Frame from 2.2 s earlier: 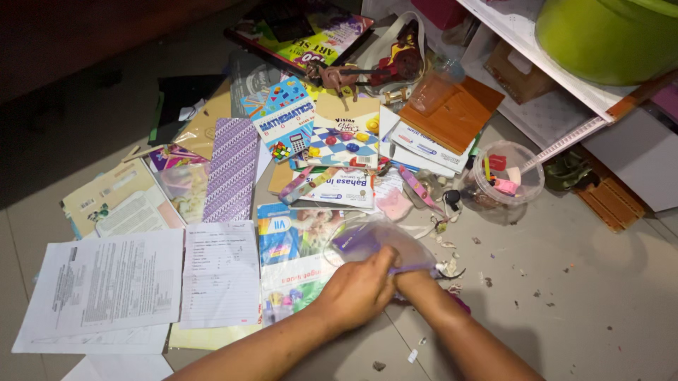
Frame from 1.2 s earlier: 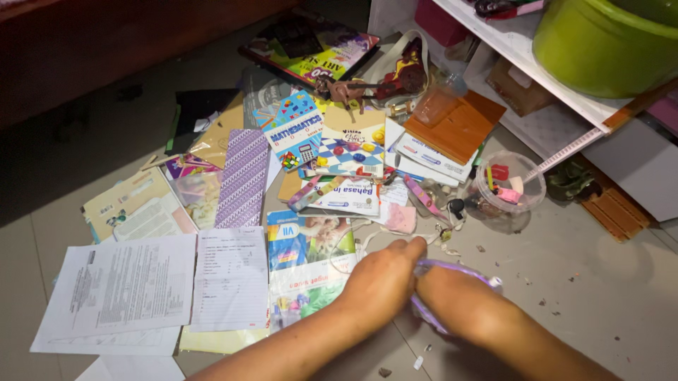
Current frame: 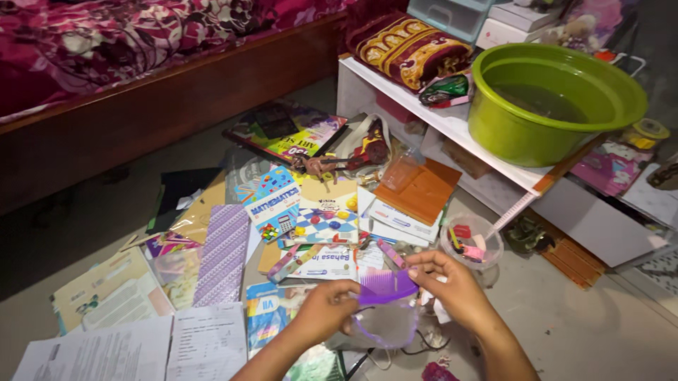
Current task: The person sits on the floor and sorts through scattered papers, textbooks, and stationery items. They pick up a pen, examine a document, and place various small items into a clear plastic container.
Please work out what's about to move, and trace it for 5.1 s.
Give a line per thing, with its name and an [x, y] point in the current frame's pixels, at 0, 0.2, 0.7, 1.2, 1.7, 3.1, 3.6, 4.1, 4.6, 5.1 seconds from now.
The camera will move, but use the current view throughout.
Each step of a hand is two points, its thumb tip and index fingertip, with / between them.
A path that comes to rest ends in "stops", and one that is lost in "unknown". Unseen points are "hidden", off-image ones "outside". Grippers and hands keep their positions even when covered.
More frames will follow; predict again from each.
translucent mesh pouch with purple trim: [381, 323] [376, 310] [358, 302] [349, 312] [342, 294] [372, 313] [352, 329] [371, 338] [358, 319] [352, 313]
purple comb: [388, 286] [404, 259] [453, 139] [447, 128] stops
crumpled white cloth: [439, 307] [451, 297] [452, 169] [420, 208] hidden outside stops
left hand: [358, 305]/[369, 299] [349, 298]/[360, 289] [328, 307]/[338, 289] [315, 310]/[322, 296] [312, 284]/[309, 263] [347, 311]/[339, 305] [360, 343]/[357, 336] [354, 339]/[349, 331] [343, 309]/[335, 305] [337, 316]/[327, 306]
right hand: [412, 274]/[407, 264] [435, 259]/[427, 257] [461, 150]/[460, 149] [420, 176]/[414, 176] [357, 295]/[359, 293] [362, 330]/[351, 321] [320, 340]/[314, 334] [347, 353]/[346, 346] [387, 314]/[384, 306] [394, 316]/[388, 311]

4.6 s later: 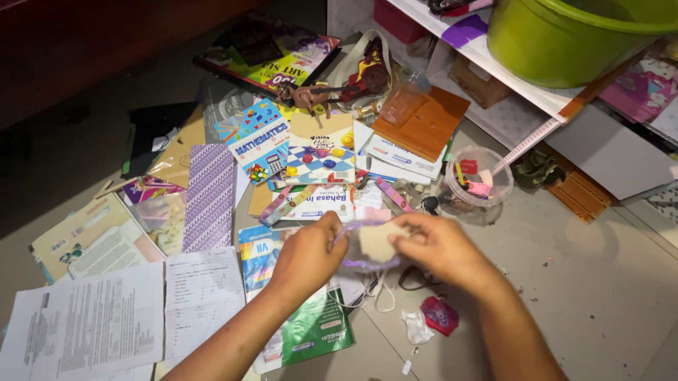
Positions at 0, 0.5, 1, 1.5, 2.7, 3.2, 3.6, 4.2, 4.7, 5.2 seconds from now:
translucent mesh pouch with purple trim: [362, 249] [355, 242] [312, 253] [350, 250] [333, 220] [348, 231] [356, 238] [361, 242] [362, 246] [363, 251]
flat beige piece: [381, 241] [392, 247] [366, 252] hidden hidden hidden hidden hidden hidden hidden
curved black strap: [416, 278] [416, 278] hidden hidden [445, 222] [456, 220] stops
left hand: [345, 239]/[336, 235] [339, 246]/[328, 236] [352, 251]/[340, 238] [341, 245]/[330, 237] [308, 233]/[334, 198] [327, 240]/[354, 208] [332, 249]/[358, 216] [338, 252]/[364, 219] [339, 255]/[365, 222] [342, 254]/[365, 231]
right hand: [393, 242]/[389, 234] [402, 244]/[394, 239] [370, 250]/[372, 241] [365, 245]/[361, 232] [454, 235]/[451, 240] [423, 275]/[440, 266] [423, 267]/[430, 260] [420, 276]/[431, 265] [428, 273]/[429, 275] [414, 283]/[421, 283]

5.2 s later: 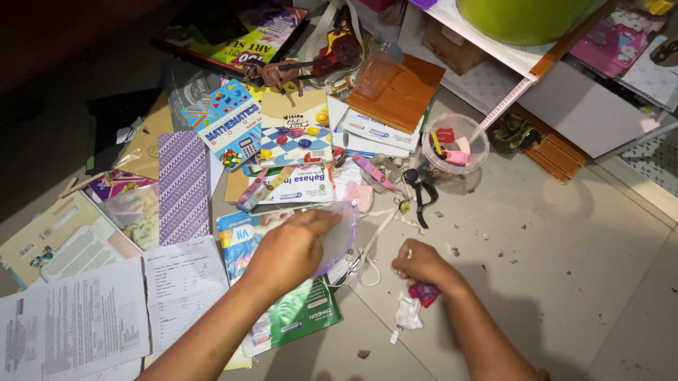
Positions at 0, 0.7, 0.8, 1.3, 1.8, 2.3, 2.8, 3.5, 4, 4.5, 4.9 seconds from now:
translucent mesh pouch with purple trim: [336, 238] [328, 243] [326, 243] [331, 239] [326, 235] [322, 228] [339, 242] [331, 234] [345, 240] [347, 245] [341, 237]
handful of small white scraps: [408, 254] [393, 222] [408, 217] [459, 200] [480, 150] [398, 241] [382, 220] hidden hidden hidden hidden
clear round plastic container: [453, 148] [453, 148] [453, 148] [453, 148] [453, 148] [453, 148] [453, 148] [395, 205] [397, 219] stops
yellow-green pencil: [436, 143] [436, 143] [436, 143] [436, 143] [436, 143] [436, 143] [436, 143] hidden hidden [380, 225] [380, 179]
small pink bottle: [457, 157] [457, 157] [457, 157] [457, 157] [457, 157] [457, 157] [457, 157] [397, 200] [397, 211] stops
left hand: [315, 243]/[337, 218] [298, 249]/[330, 220] [294, 248]/[327, 220] [302, 230]/[323, 199] [295, 237]/[307, 205] [299, 229]/[315, 198] [323, 241]/[341, 216] [306, 232]/[321, 197] [323, 253]/[340, 210] [327, 245]/[347, 215] [324, 250]/[330, 210]
right hand: [397, 265]/[403, 264] [395, 202]/[385, 196] [410, 198]/[399, 197] [464, 186]/[457, 179] [493, 128]/[477, 129] [391, 226]/[384, 223] [427, 199]/[429, 205] [425, 232]/[422, 213] [465, 242]/[440, 226] [379, 231]/[372, 225] [383, 169]/[377, 155]

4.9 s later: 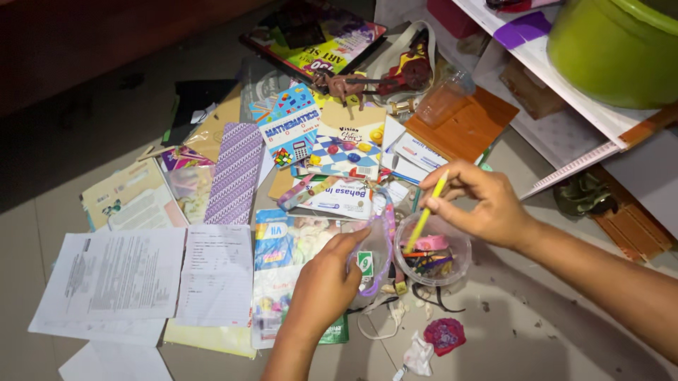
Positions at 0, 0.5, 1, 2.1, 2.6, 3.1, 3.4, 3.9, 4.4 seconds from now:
translucent mesh pouch with purple trim: [372, 259] [358, 266] [354, 265] [365, 268] [368, 254] [372, 248] [374, 250] [370, 252] [369, 253]
yellow-green pencil: [426, 212] [387, 222] [352, 240] hidden hidden hidden hidden [363, 233] [362, 236]
small pink bottle: [430, 243] hidden hidden hidden hidden [433, 232] [479, 198] [492, 200] [492, 200]
bunch of purple and orange pencils: hidden hidden hidden hidden hidden [430, 260] [430, 260] [430, 260] [417, 254]
left hand: [353, 268]/[367, 230] [345, 274]/[352, 232] [335, 277]/[343, 236] [352, 269]/[354, 232] [350, 266]/[351, 232] [351, 263]/[356, 226] [353, 266]/[360, 229] [352, 264]/[354, 225] [352, 269]/[354, 229]
right hand: [431, 201]/[426, 185] [389, 220]/[387, 207] [425, 266]/[398, 250] [377, 238]/[372, 228] [427, 248]/[423, 242] [453, 230]/[456, 217] [473, 202]/[484, 187] [444, 243]/[439, 242] [432, 262]/[425, 256]

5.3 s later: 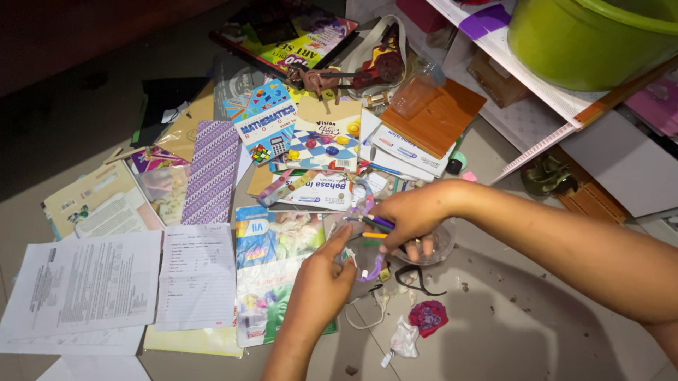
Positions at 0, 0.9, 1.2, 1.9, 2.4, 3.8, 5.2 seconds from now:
translucent mesh pouch with purple trim: [360, 252] [362, 256] [362, 262] [358, 252] [370, 267] [365, 273] [363, 267]
bunch of purple and orange pencils: [373, 226] [364, 241] [343, 231] [355, 252] [365, 262] [355, 268] [353, 267]
bunch of black and red stationery: hidden hidden hidden hidden hidden [384, 222] [357, 272]
left hand: [351, 267]/[349, 226] [355, 271]/[352, 232] [349, 260]/[345, 233] [343, 267]/[343, 225] [350, 286]/[363, 248] [347, 281]/[354, 244] [342, 278]/[352, 241]
right hand: [384, 251]/[375, 239] [382, 241]/[378, 237] [332, 240]/[332, 237] [402, 238]/[393, 225] [402, 241]/[395, 222] [404, 234]/[394, 227] [403, 236]/[400, 231]

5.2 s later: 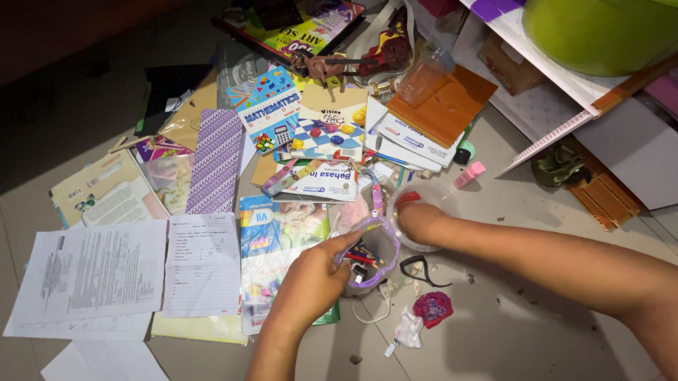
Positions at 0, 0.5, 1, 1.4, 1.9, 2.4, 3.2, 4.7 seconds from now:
translucent mesh pouch with purple trim: [368, 257] [367, 254] [365, 254] [365, 257] [355, 255] [352, 255] [346, 247] [353, 211]
clear round plastic container: [423, 216] [423, 216] [423, 216] [423, 216] [409, 204] [319, 177] [346, 163] [581, 193]
bunch of black and red stationery: [361, 261] [361, 259] [360, 259] [362, 263] [350, 261] [344, 252] [345, 250] [348, 220]
pale yellow pencil: hidden hidden [392, 225] [370, 242] [344, 242] [341, 240] [341, 240] [347, 205]
left hand: [347, 268]/[357, 231] [347, 265]/[357, 230] [346, 268]/[356, 231] [342, 263]/[351, 226] [329, 261]/[339, 224] [325, 246]/[327, 225] [321, 248]/[327, 221] [331, 213]/[340, 184]
right hand: [410, 226]/[406, 221] [395, 237]/[389, 231] [397, 220]/[386, 214] [386, 223]/[387, 192] [432, 191]/[426, 187] [361, 193]/[353, 152] [381, 172]/[371, 154] [614, 187]/[608, 194]

